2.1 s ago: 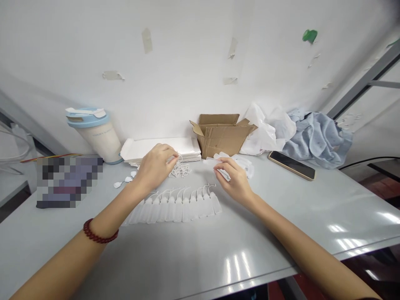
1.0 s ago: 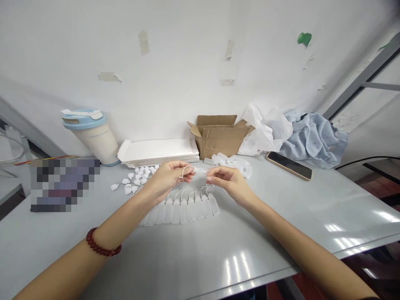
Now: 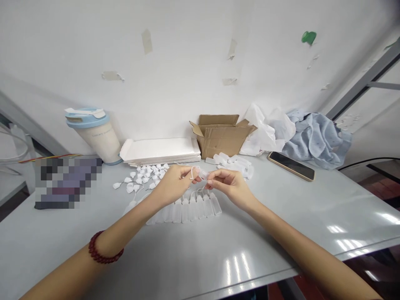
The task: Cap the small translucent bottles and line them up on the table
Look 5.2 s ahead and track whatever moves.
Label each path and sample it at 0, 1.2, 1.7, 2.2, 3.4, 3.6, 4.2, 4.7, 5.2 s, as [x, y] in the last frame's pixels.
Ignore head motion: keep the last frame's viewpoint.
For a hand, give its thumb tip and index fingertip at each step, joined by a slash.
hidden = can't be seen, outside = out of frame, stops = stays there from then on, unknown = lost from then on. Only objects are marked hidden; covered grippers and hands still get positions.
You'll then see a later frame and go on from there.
small translucent bottle: [211, 178] [210, 178] [213, 182] [220, 198] [225, 204] [225, 204] [223, 202] stops
white nozzle cap with tether: [198, 172] [208, 168] [211, 168] [220, 183] hidden hidden [218, 191] stops
left hand: [201, 169]/[200, 183] [204, 177]/[207, 175] [216, 191]/[217, 172] [224, 202]/[227, 187] [224, 210]/[223, 200] [225, 211]/[223, 201] [214, 185]/[211, 175] [177, 175]/[189, 172] [177, 159]/[185, 157]
right hand: [208, 180]/[208, 181] [209, 182]/[204, 170] [214, 179]/[202, 171] [217, 190]/[223, 200] [227, 199]/[233, 206] [226, 199]/[231, 206] [223, 182]/[229, 187] [225, 173]/[224, 170] [226, 169]/[222, 161]

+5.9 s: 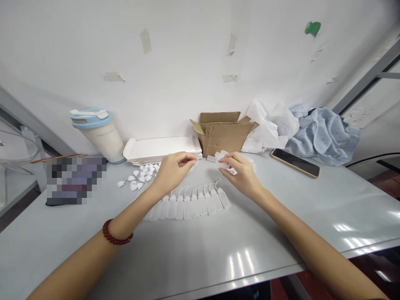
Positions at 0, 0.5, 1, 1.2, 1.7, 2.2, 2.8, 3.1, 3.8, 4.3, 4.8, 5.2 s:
small translucent bottle: [227, 168] [222, 172] [217, 173] [217, 173] [219, 175] [218, 175] [220, 176] [216, 173] [219, 177] [230, 186] [232, 197] [232, 198]
white nozzle cap with tether: [194, 161] [214, 176] [210, 170] [212, 171] [213, 172] [211, 173] [213, 174] [214, 169] [215, 167] [226, 174] hidden hidden
left hand: [195, 162]/[198, 163] [215, 178]/[218, 175] [211, 170]/[212, 167] [212, 172]/[214, 170] [215, 172]/[216, 173] [213, 173]/[216, 173] [213, 175]/[216, 177] [212, 173]/[216, 178] [221, 184]/[221, 167] [229, 194]/[232, 181] [233, 202]/[234, 192] [233, 204]/[234, 194]
right hand: [223, 167]/[219, 164] [217, 172]/[211, 169] [212, 177]/[211, 164] [213, 178]/[210, 167] [213, 178]/[210, 170] [212, 179]/[210, 170] [213, 180]/[213, 173] [215, 172]/[210, 171] [218, 167]/[211, 171] [229, 174]/[228, 181] [235, 188]/[233, 193] [234, 189]/[232, 194]

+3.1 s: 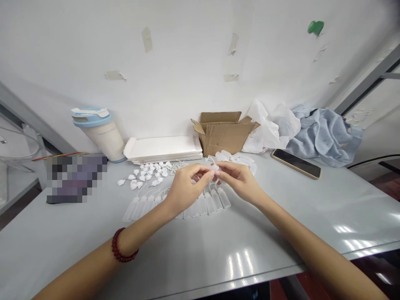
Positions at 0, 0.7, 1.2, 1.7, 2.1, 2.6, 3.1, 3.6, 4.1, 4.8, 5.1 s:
small translucent bottle: [216, 172] [220, 177] [231, 186] [233, 197] stops
white nozzle cap with tether: [214, 168] [215, 167] [226, 174] hidden hidden hidden hidden [225, 188] stops
small translucent bottle: hidden hidden hidden hidden hidden hidden hidden [239, 176] [238, 176] [235, 173] [234, 170]
white nozzle cap with tether: hidden hidden hidden hidden hidden hidden hidden hidden [187, 167] [185, 159] [184, 151]
left hand: [213, 173]/[216, 178] [221, 184]/[221, 167] [229, 194]/[232, 181] [232, 203]/[234, 192] [233, 204]/[234, 194] [231, 203]/[233, 194] [231, 201]/[231, 189] [187, 163]/[191, 162] [184, 170]/[191, 169] [183, 159]/[187, 163] [184, 154]/[186, 156]
right hand: [215, 172]/[210, 171] [218, 167]/[211, 171] [229, 174]/[228, 181] [235, 188]/[233, 193] [234, 189]/[232, 194] [234, 191]/[231, 194] [235, 191]/[232, 194] [238, 168]/[235, 169] [239, 176]/[237, 174] [237, 177]/[234, 174] [233, 172]/[232, 170]

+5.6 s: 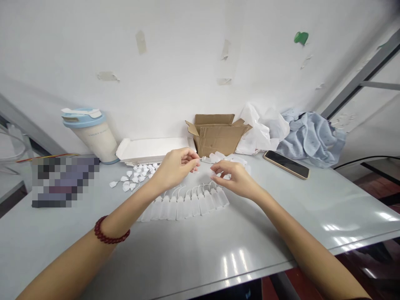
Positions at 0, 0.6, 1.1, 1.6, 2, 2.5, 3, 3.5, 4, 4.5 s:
small translucent bottle: [224, 176] [218, 179] [217, 178] [214, 172] [197, 189] [179, 228] [127, 260] [117, 259] stops
white nozzle cap with tether: [197, 160] [203, 162] [204, 164] [206, 166] [195, 184] [179, 211] [133, 237] [125, 235] [126, 239] [126, 239]
left hand: [199, 160]/[199, 163] [204, 162]/[205, 162] [205, 164]/[207, 164] [209, 167]/[207, 160] [196, 186]/[195, 166] [179, 230]/[184, 214] [128, 268]/[137, 237] [119, 267]/[131, 235] [154, 179]/[160, 177] [170, 171]/[173, 175]
right hand: [213, 177]/[211, 175] [208, 183]/[205, 180] [208, 183]/[204, 177] [210, 177]/[206, 169] [197, 190]/[196, 183] [180, 219]/[181, 208] [195, 192]/[193, 199] [200, 184]/[197, 193] [214, 167]/[213, 170] [221, 168]/[214, 167]

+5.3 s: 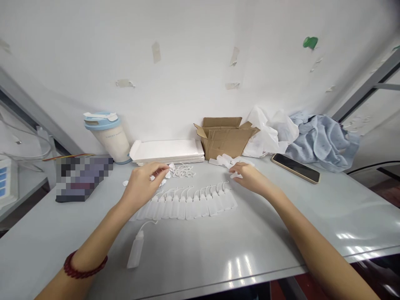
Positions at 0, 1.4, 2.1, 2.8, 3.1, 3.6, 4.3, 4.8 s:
small translucent bottle: [236, 175] [203, 202] [202, 205] [202, 211] [201, 212] [202, 203] [204, 201] [206, 208]
white nozzle cap with tether: [171, 167] [192, 199] [193, 202] [193, 208] [193, 209] [194, 198] [201, 197] [202, 193]
left hand: [167, 170]/[170, 172] [192, 199]/[192, 206] [195, 204]/[191, 210] [196, 210]/[194, 213] [197, 212]/[194, 218] [188, 198]/[189, 202] [192, 207]/[203, 207] [196, 210]/[206, 198]
right hand: [237, 176]/[229, 175] [201, 208]/[196, 200] [201, 211]/[194, 204] [199, 216]/[191, 206] [200, 217]/[190, 211] [201, 208]/[197, 202] [202, 203]/[201, 198] [206, 193]/[204, 195]

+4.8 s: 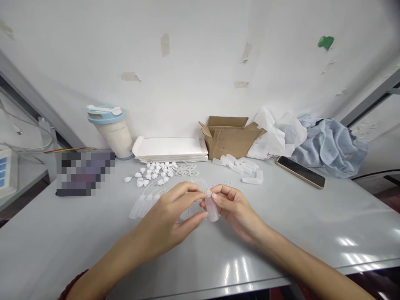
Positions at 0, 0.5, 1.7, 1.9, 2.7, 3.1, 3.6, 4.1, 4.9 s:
small translucent bottle: [212, 209] [209, 210] [204, 210] [202, 210] [148, 265] [147, 254] [145, 253] [146, 251] [146, 249]
white nozzle cap with tether: [208, 193] [210, 192] [207, 196] [206, 196] [152, 240] [152, 233] [152, 231] [151, 232] [152, 229]
left hand: [201, 211]/[212, 199] [207, 220]/[215, 196] [201, 215]/[213, 200] [200, 214]/[211, 203] [143, 276]/[155, 243] [143, 263]/[155, 236] [140, 263]/[155, 233] [136, 268]/[150, 233] [142, 261]/[154, 232]
right hand: [212, 194]/[209, 196] [214, 194]/[211, 190] [203, 210]/[200, 199] [201, 211]/[198, 200] [220, 180]/[213, 190] [218, 180]/[213, 191] [218, 181]/[212, 192] [217, 183]/[212, 193] [220, 185]/[213, 194]

